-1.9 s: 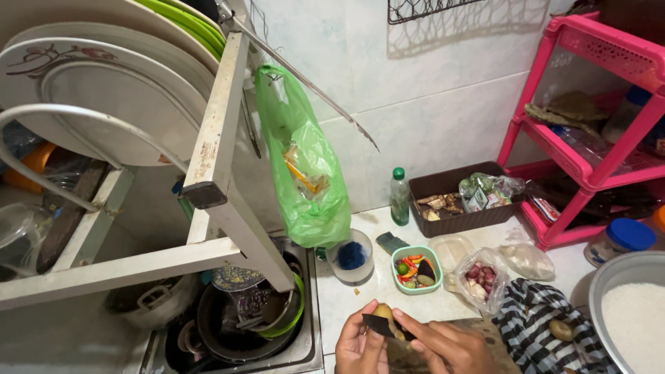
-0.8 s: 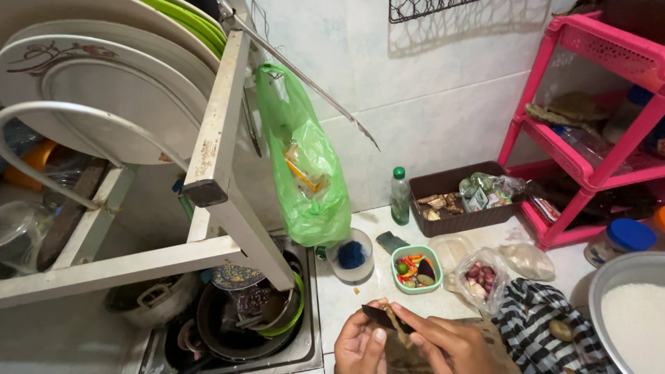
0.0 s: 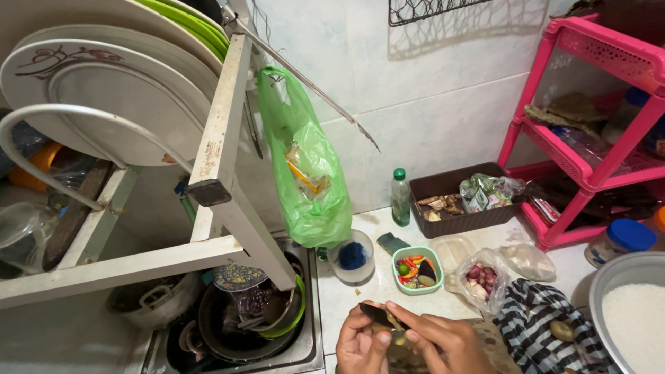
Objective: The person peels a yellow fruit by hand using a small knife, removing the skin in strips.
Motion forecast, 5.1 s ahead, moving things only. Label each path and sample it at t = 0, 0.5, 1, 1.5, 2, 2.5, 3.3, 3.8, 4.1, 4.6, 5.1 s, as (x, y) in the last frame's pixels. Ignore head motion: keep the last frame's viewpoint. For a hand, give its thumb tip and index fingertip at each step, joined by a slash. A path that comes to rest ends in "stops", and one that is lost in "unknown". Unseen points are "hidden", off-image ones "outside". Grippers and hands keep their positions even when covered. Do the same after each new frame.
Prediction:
small yellow potato-like fruit: (382, 324) (363, 312) (351, 314) (364, 321) (372, 320) (378, 318) (388, 330) (388, 323) (394, 333) (378, 320) (387, 329)
small black knife: (387, 318) (390, 290) (384, 292) (383, 317) (383, 337) (387, 329) (389, 324) (397, 329) (395, 320) (389, 335) (390, 321)
left hand: (386, 333)/(372, 318) (354, 317)/(354, 302) (339, 319)/(340, 299) (360, 328)/(357, 304) (365, 333)/(366, 308) (372, 329)/(374, 309) (380, 330)/(381, 314) (377, 330)/(382, 312) (382, 333)/(389, 317) (374, 332)/(367, 313) (384, 336)/(374, 322)
right hand: (410, 334)/(395, 303) (411, 316)/(399, 289) (413, 319)/(387, 290) (415, 336)/(396, 301) (407, 350)/(393, 316) (407, 344)/(397, 315) (411, 337)/(404, 312) (417, 343)/(405, 315) (420, 333)/(411, 314) (413, 348)/(398, 318) (412, 335)/(399, 311)

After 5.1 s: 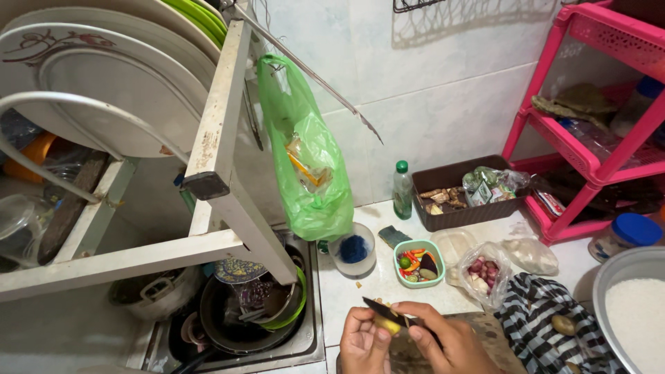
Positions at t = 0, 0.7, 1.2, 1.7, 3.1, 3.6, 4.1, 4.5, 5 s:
small yellow potato-like fruit: (388, 322) (391, 318) (385, 307) (382, 311) (389, 320) (383, 308) (385, 310) (389, 316) (395, 327)
small black knife: (391, 314) (392, 314) (396, 318) (405, 311) (395, 310) (395, 320) stops
left hand: (384, 328)/(375, 314) (391, 326)/(380, 310) (388, 323)/(377, 298) (378, 321)/(371, 295) (388, 325)/(380, 309) (380, 319)/(377, 297) (387, 324)/(382, 298) (391, 330)/(387, 302) (393, 335)/(383, 318)
right hand: (413, 328)/(401, 304) (415, 329)/(403, 303) (417, 333)/(405, 305) (425, 324)/(411, 300) (418, 327)/(404, 298) (423, 339)/(405, 303) stops

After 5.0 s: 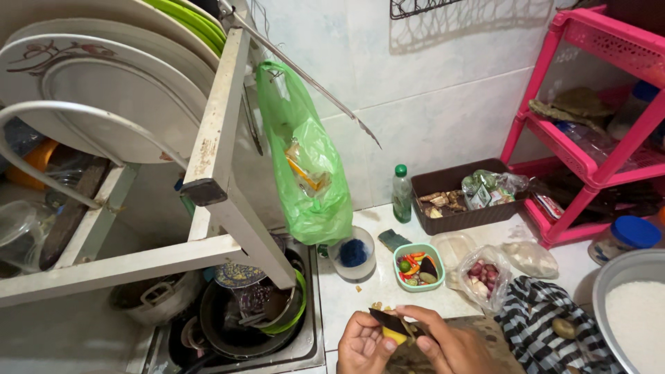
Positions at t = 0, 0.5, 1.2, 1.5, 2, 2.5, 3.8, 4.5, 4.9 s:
small yellow potato-like fruit: (394, 330) (389, 324) (383, 318) (387, 318) (384, 324) (347, 319) (350, 323) (370, 324) (376, 321)
small black knife: (397, 324) (401, 331) (396, 331) (395, 326) (378, 311) (381, 293) (416, 292) (391, 326) (389, 338)
left hand: (391, 338)/(382, 321) (385, 334)/(382, 313) (390, 330)/(383, 305) (395, 332)/(387, 309) (383, 326)/(377, 316) (346, 323)/(344, 307) (339, 322)/(347, 314) (371, 330)/(366, 311) (375, 332)/(372, 312)
right hand: (422, 337)/(411, 309) (427, 345)/(408, 313) (424, 346)/(405, 309) (417, 341)/(404, 310) (406, 326)/(392, 307) (407, 312)/(388, 292) (409, 322)/(400, 316) (418, 348)/(402, 307) (416, 359)/(400, 322)

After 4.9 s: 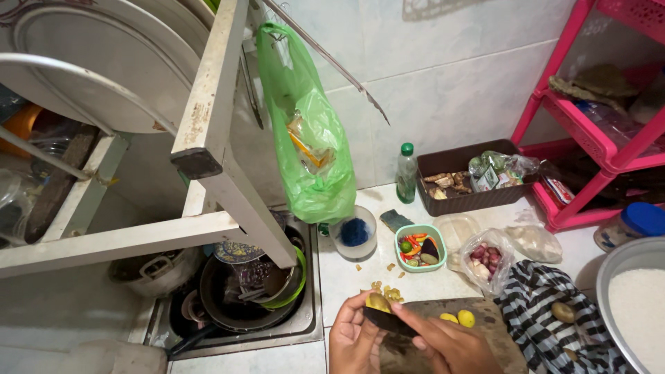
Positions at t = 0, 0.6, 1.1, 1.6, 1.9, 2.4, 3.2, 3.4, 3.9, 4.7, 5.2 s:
small yellow potato-like fruit: (377, 304) (380, 305) (387, 304) (391, 304) (386, 303) (388, 305) (391, 305) (390, 305) (392, 301) (375, 295) (377, 296)
small black knife: (391, 322) (392, 318) (399, 321) (401, 312) (399, 321) (400, 319) (406, 319) (404, 318) (400, 293) (385, 311) (387, 310)
left hand: (376, 316)/(373, 296) (381, 314)/(379, 298) (385, 318)/(383, 293) (392, 318)/(388, 290) (385, 318)/(377, 294) (387, 320)/(380, 295) (391, 322)/(388, 291) (391, 322)/(387, 291) (393, 312)/(385, 290) (375, 306)/(366, 286) (376, 307)/(369, 292)
right hand: (417, 343)/(402, 306) (413, 331)/(405, 306) (420, 334)/(408, 300) (421, 327)/(413, 300) (419, 334)/(407, 301) (421, 333)/(410, 300) (426, 332)/(412, 300) (427, 336)/(412, 300) (418, 307)/(405, 281) (410, 329)/(395, 294) (412, 328)/(397, 291)

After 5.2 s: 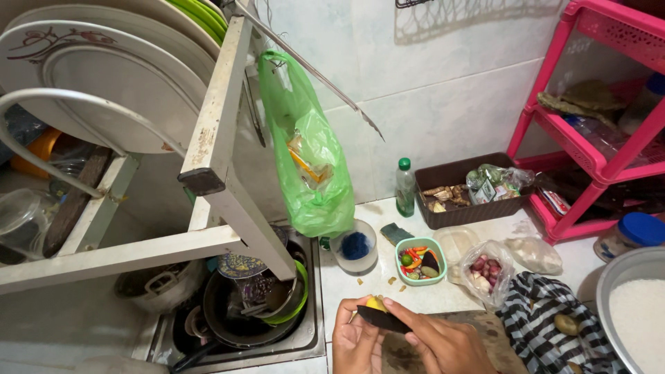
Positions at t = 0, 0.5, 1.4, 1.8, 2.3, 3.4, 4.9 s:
small yellow potato-like fruit: (376, 306) (376, 311) (390, 325) (397, 332) (377, 314) (388, 318) (372, 305)
small black knife: (386, 320) (393, 327) (398, 326) (400, 319) (397, 328) (396, 301) (381, 314)
left hand: (375, 318)/(368, 303) (372, 321)/(366, 305) (379, 330)/(381, 314) (385, 332)/(387, 319) (376, 322)/(367, 305) (380, 321)/(380, 303) (372, 316)/(366, 298)
right hand: (410, 339)/(395, 301) (414, 341)/(401, 306) (421, 341)/(404, 308) (423, 335)/(404, 306) (427, 345)/(407, 315) (416, 320)/(401, 292) (402, 329)/(389, 299)

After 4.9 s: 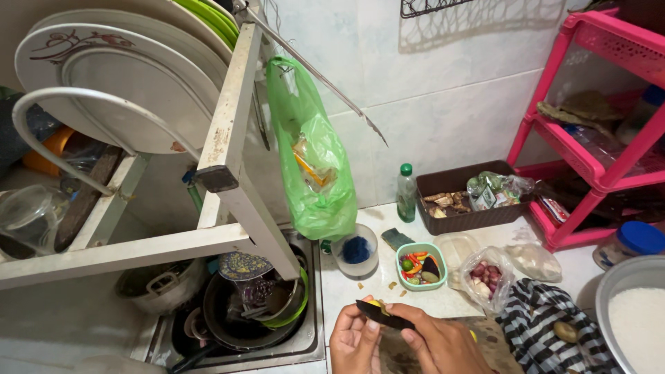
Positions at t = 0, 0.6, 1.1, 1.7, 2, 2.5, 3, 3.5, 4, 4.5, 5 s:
small black knife: (386, 317) (391, 320) (396, 320) (396, 326) (394, 319) (395, 319) (394, 325) (397, 323) (397, 318) (397, 324) (398, 327)
left hand: (375, 319)/(370, 301) (381, 324)/(376, 301) (381, 324)/(375, 301) (383, 324)/(373, 305) (389, 326)/(376, 309) (387, 325)/(375, 307) (381, 326)/(370, 306) (386, 322)/(376, 300) (391, 324)/(381, 304) (386, 320)/(377, 302) (383, 321)/(374, 302)
right hand: (406, 332)/(393, 302) (415, 340)/(396, 303) (420, 339)/(403, 306) (422, 344)/(402, 309) (422, 340)/(399, 303) (428, 341)/(403, 302) (419, 343)/(400, 306) (422, 344)/(405, 308) (424, 340)/(405, 303) (425, 344)/(402, 305) (422, 346)/(404, 313)

